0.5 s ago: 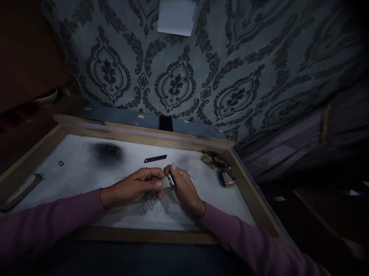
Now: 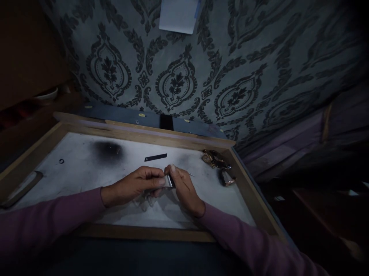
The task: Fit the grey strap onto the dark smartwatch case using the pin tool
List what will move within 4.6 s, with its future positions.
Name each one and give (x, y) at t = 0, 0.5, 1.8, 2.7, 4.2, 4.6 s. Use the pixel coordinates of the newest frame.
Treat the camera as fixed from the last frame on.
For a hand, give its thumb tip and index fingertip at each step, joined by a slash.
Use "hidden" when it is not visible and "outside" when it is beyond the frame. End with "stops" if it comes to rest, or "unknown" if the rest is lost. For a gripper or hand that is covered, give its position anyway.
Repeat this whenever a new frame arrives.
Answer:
dark smartwatch with grey band: (171, 181) (171, 187) (175, 185) (178, 175) (159, 187) (159, 186)
grey strap piece: (156, 189) (157, 196) (151, 173) (164, 160) (163, 172) (162, 174)
left hand: (168, 181)/(160, 192) (174, 187)/(157, 196) (156, 168)/(163, 165) (173, 168)/(170, 166) (167, 172)/(158, 179) (167, 175)/(161, 177)
right hand: (171, 164)/(167, 181) (171, 171)/(173, 190) (174, 162)/(165, 174) (185, 158)/(178, 162) (175, 173)/(177, 177) (169, 176)/(164, 168)

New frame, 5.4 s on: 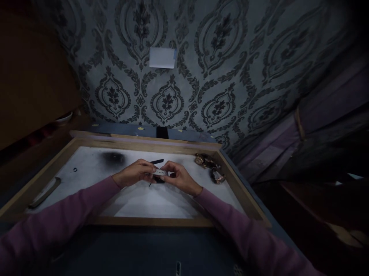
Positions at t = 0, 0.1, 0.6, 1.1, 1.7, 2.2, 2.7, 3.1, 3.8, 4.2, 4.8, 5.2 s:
grey strap piece: (156, 173) (156, 173) (151, 172) (156, 175) (154, 173) (155, 177) (156, 177) (156, 178) (159, 179) (151, 171) (157, 165) (159, 171)
left hand: (158, 171)/(156, 174) (157, 170)/(156, 173) (154, 167)/(151, 169) (160, 174)/(155, 176) (157, 182)/(156, 179) (159, 178)/(156, 179) (159, 181)/(155, 181) (160, 180)/(156, 182) (160, 182)/(154, 184) (159, 165)/(156, 174) (158, 174)/(159, 167) (159, 177)/(161, 164)
right hand: (159, 177)/(162, 173) (159, 177)/(163, 174) (159, 178)/(165, 172) (157, 182)/(160, 172) (158, 179)/(159, 170) (159, 181)/(159, 176) (158, 182)/(157, 173) (159, 182)/(158, 171) (159, 182)/(159, 173) (167, 171)/(165, 166) (167, 163)/(167, 170) (163, 169)/(167, 174)

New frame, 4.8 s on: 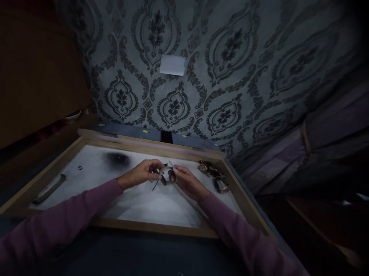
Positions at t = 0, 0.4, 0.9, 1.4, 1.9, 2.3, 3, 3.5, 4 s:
dark smartwatch with grey band: (165, 179) (164, 184) (165, 186) (166, 185) (166, 184) (167, 186) (160, 182) (152, 184) (153, 184)
grey strap piece: (163, 169) (165, 176) (166, 179) (166, 179) (167, 177) (167, 178) (161, 170) (153, 176) (155, 178)
left hand: (164, 179)/(165, 172) (165, 182)/(166, 169) (167, 185)/(169, 175) (166, 182)/(169, 172) (169, 181)/(166, 178) (171, 182)/(166, 183) (163, 172)/(158, 175) (153, 169)/(149, 171) (151, 191)/(160, 175)
right hand: (173, 168)/(172, 175) (170, 174)/(172, 179) (166, 177)/(173, 182) (168, 177)/(174, 181) (171, 174)/(176, 180) (169, 176)/(174, 182) (189, 171)/(184, 173) (193, 184)/(191, 181) (187, 182)/(186, 180)

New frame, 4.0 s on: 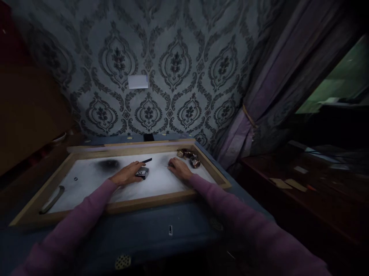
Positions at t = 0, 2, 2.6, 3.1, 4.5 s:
dark smartwatch with grey band: (142, 174) (129, 177) hidden hidden hidden
left hand: (141, 179)/(146, 167) (136, 165)/(139, 165) (147, 177)/(149, 178) (155, 166)/(160, 164) (190, 158)/(189, 154)
right hand: (169, 167)/(168, 166) (180, 157)/(179, 159) (175, 170)/(172, 170) (189, 170)/(187, 171) (185, 165)/(187, 156)

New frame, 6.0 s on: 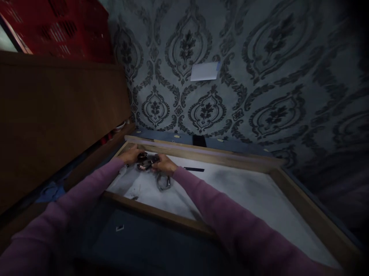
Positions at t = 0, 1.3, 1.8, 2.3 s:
bunch of metal wristwatches: (146, 162) (140, 158) stops
black cutter blade: (194, 169) (197, 170) (173, 169) (173, 170)
left hand: (143, 159)/(143, 154) (190, 181)/(196, 175) (167, 180)/(167, 178) (166, 182)/(172, 175)
right hand: (150, 165)/(151, 159) (241, 204)/(226, 197) (248, 211)/(222, 198) unknown

